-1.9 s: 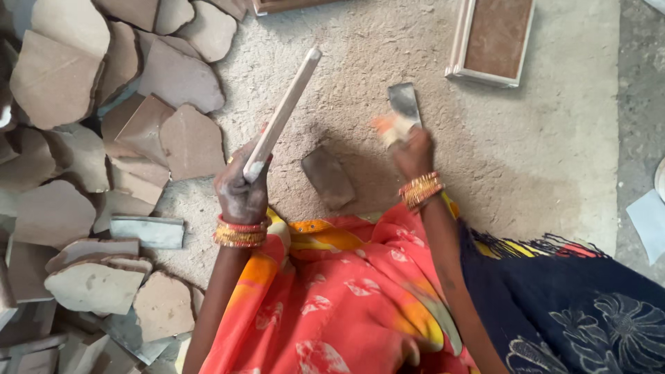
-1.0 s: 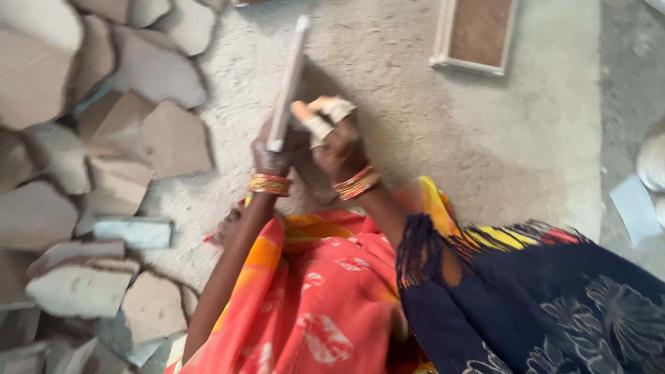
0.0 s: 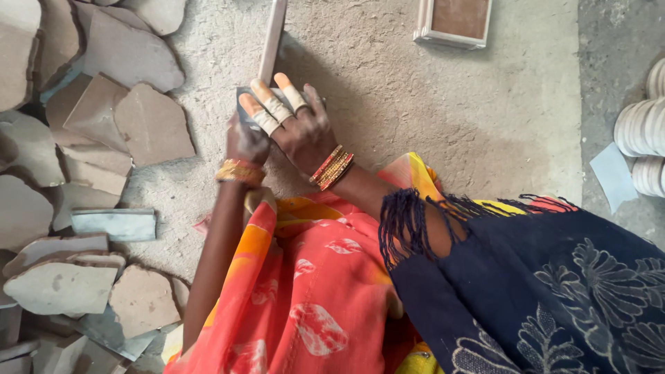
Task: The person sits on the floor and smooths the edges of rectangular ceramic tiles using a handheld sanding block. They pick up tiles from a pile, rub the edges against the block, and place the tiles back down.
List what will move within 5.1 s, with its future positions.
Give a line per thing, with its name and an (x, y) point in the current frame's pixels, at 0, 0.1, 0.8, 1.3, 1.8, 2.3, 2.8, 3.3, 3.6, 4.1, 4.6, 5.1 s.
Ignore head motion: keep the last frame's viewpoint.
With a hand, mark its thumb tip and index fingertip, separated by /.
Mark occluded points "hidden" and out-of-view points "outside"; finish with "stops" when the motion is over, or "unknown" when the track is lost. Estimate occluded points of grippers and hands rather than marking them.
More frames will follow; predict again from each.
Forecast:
brown rectangular tile with pale rim: (271, 47) (269, 46) (279, 50) (290, 50) (289, 49) (295, 48) (292, 54) (295, 59) (289, 61) stops
thin grey sandpaper piece: (253, 107) (252, 105) (260, 105) (261, 119) (259, 116) (267, 97) (273, 81) (274, 85) (287, 28) (283, 21) (283, 22) (291, 11)
left hand: (272, 124)/(259, 110) (263, 169)/(244, 154) (189, 180)/(178, 179) (281, 105)/(278, 89) (277, 101)/(279, 103) (286, 115)/(281, 111) (280, 112)/(280, 102) (278, 125)/(281, 112) (271, 119)/(277, 98) stops
right hand: (267, 118)/(246, 96) (261, 121)/(242, 96) (268, 127)/(265, 92) (284, 137)/(265, 110) (283, 133)/(266, 107) (290, 115)/(276, 89) (303, 107)/(289, 88) (300, 108)/(300, 109) (304, 61)/(303, 54) (299, 43)/(298, 37) (299, 47)/(295, 41) (307, 47)/(308, 49)

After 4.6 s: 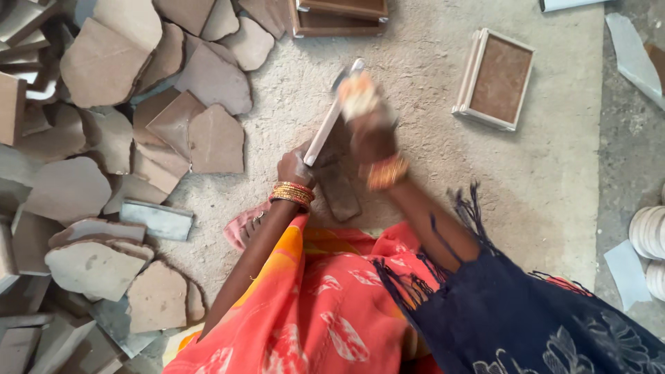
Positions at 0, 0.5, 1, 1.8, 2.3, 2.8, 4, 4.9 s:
brown rectangular tile with pale rim: (332, 114) (333, 112) (335, 108) (342, 113) (341, 118) (346, 122) (348, 121) (344, 125)
thin grey sandpaper piece: (345, 82) (352, 74) (336, 106) (310, 156) (370, 69) (311, 154) (377, 84) (366, 96)
left hand: (310, 162)/(316, 143) (311, 157)/(318, 140) (310, 159)/(318, 141) (321, 161)/(317, 161) (323, 172)/(319, 127) (334, 155)/(333, 152) (323, 164)/(336, 137) (328, 159)/(335, 134)
right hand: (353, 103)/(349, 97) (358, 104)/(358, 105) (353, 137)/(351, 133) (328, 191)/(315, 171) (377, 92)/(371, 71) (341, 181)/(328, 158) (393, 128)/(385, 128) (389, 136)/(380, 130)

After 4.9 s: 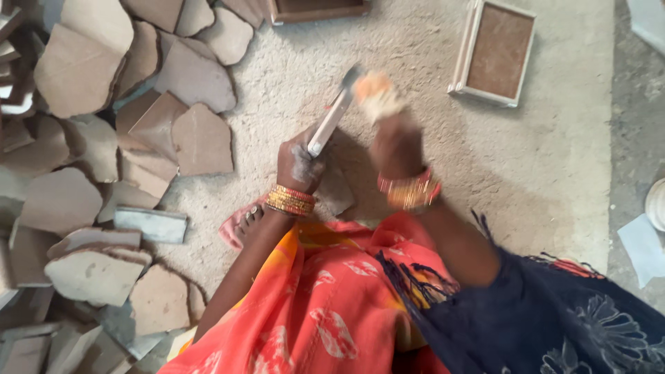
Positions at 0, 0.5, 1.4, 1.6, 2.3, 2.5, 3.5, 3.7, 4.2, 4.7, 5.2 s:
brown rectangular tile with pale rim: (335, 112) (339, 116) (295, 142) (290, 137) (286, 137) (283, 134) (289, 136) (290, 132) (273, 155) (307, 107) (318, 106)
thin grey sandpaper piece: (354, 80) (316, 129) (294, 119) (292, 111) (259, 157) (312, 77) (319, 78) (264, 165) (308, 126) (268, 141) (289, 130)
left hand: (321, 149)/(326, 123) (325, 153)/(326, 142) (283, 169)/(281, 158) (281, 161)/(277, 151) (271, 173)/(270, 169) (267, 168)/(269, 160) (277, 166)/(276, 154) (282, 166)/(275, 164) (263, 183)/(247, 159) (300, 136)/(296, 129) (309, 137)/(306, 129)
right hand: (381, 121)/(372, 116) (355, 159)/(345, 143) (335, 146)/(315, 122) (328, 141)/(312, 124) (310, 172)/(303, 173) (337, 108)/(329, 104) (341, 110)/(334, 112) (304, 181)/(293, 176) (316, 148)/(310, 131) (313, 169)/(286, 151) (336, 155)/(325, 147)

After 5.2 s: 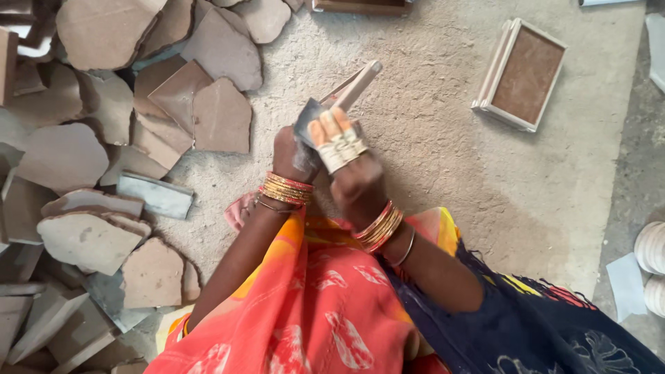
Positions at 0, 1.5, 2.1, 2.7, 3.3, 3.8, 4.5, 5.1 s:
brown rectangular tile with pale rim: (341, 102) (267, 170) (267, 173) (320, 122) (316, 125) (319, 119) (341, 111) (341, 111)
thin grey sandpaper piece: (311, 122) (247, 182) (308, 123) (393, 122) (356, 87) (369, 148) (333, 174) (355, 152)
left hand: (327, 132)/(325, 123) (243, 200)/(243, 190) (249, 199)/(248, 178) (279, 100)/(267, 94) (271, 104)/(252, 88) (272, 97)/(252, 84) (293, 118)/(285, 114) (293, 114)/(283, 106)
right hand: (355, 154)/(344, 144) (288, 216)/(287, 215) (330, 167)/(322, 150) (403, 149)/(400, 137) (357, 100)/(363, 109) (378, 166)/(373, 170) (354, 187)/(351, 185) (364, 169)/(361, 165)

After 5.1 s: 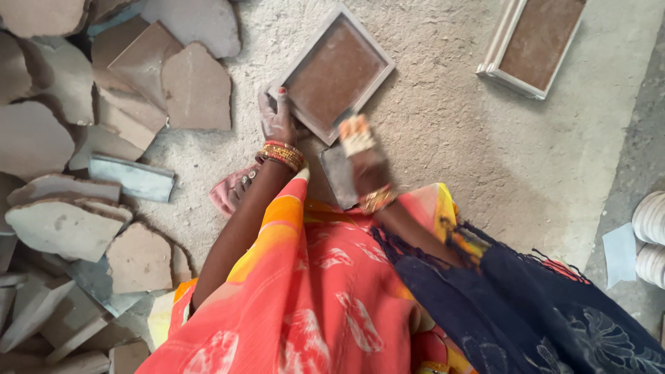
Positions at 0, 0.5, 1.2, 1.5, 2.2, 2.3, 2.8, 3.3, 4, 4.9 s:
brown rectangular tile with pale rim: (332, 75) (343, 83) (344, 83) (340, 78) (337, 101) (337, 99) (349, 57) (336, 88) (343, 94) (343, 106)
thin grey sandpaper piece: (349, 121) (311, 137) (314, 130) (289, 94) (331, 42) (362, 30) (432, 53) (297, 66) (301, 127) (404, 82)
left hand: (280, 80)/(269, 70) (291, 82)/(289, 62) (291, 75)/(293, 76) (247, 69)/(291, 75) (300, 97)/(292, 86) (302, 98)/(292, 86) (301, 92)/(286, 79) (321, 101)/(313, 87) (329, 128)/(323, 125) (326, 124)/(331, 104)
right hand: (359, 139)/(356, 134) (321, 165)/(307, 141) (321, 159)/(311, 135) (295, 119)/(288, 90) (342, 74)/(344, 76) (371, 61)/(369, 57) (423, 77)/(431, 50) (350, 110)/(331, 83) (339, 167)/(311, 140) (403, 110)/(408, 93)

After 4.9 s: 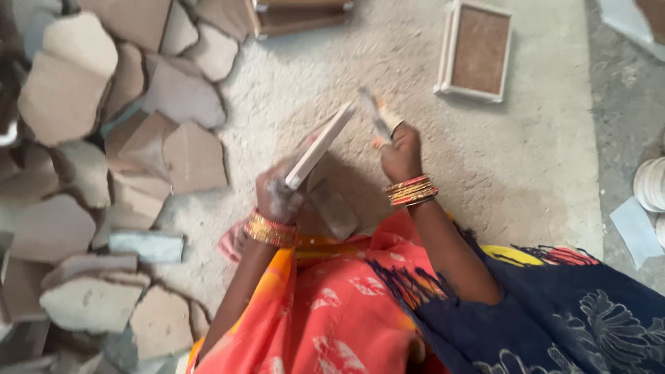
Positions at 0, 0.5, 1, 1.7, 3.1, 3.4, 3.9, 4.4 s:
brown rectangular tile with pale rim: (321, 145) (282, 171) (287, 195) (295, 176) (460, 60) (460, 62) (475, 58) (455, 59)
thin grey sandpaper piece: (374, 114) (257, 193) (292, 160) (398, 134) (361, 162) (364, 163) (372, 156) (370, 158)
left hand: (310, 164)/(310, 146) (273, 210)/(268, 195) (280, 228)/(282, 197) (284, 199)/(275, 174) (444, 97)/(450, 90) (449, 98)/(449, 94) (447, 102)/(482, 88) (432, 105)/(446, 102)
right hand: (380, 138)/(380, 123) (318, 215)/(293, 193) (329, 192)/(320, 185) (396, 126)/(393, 128) (361, 137)/(357, 137) (364, 135)/(359, 136) (371, 133)/(367, 133) (369, 133)/(365, 131)

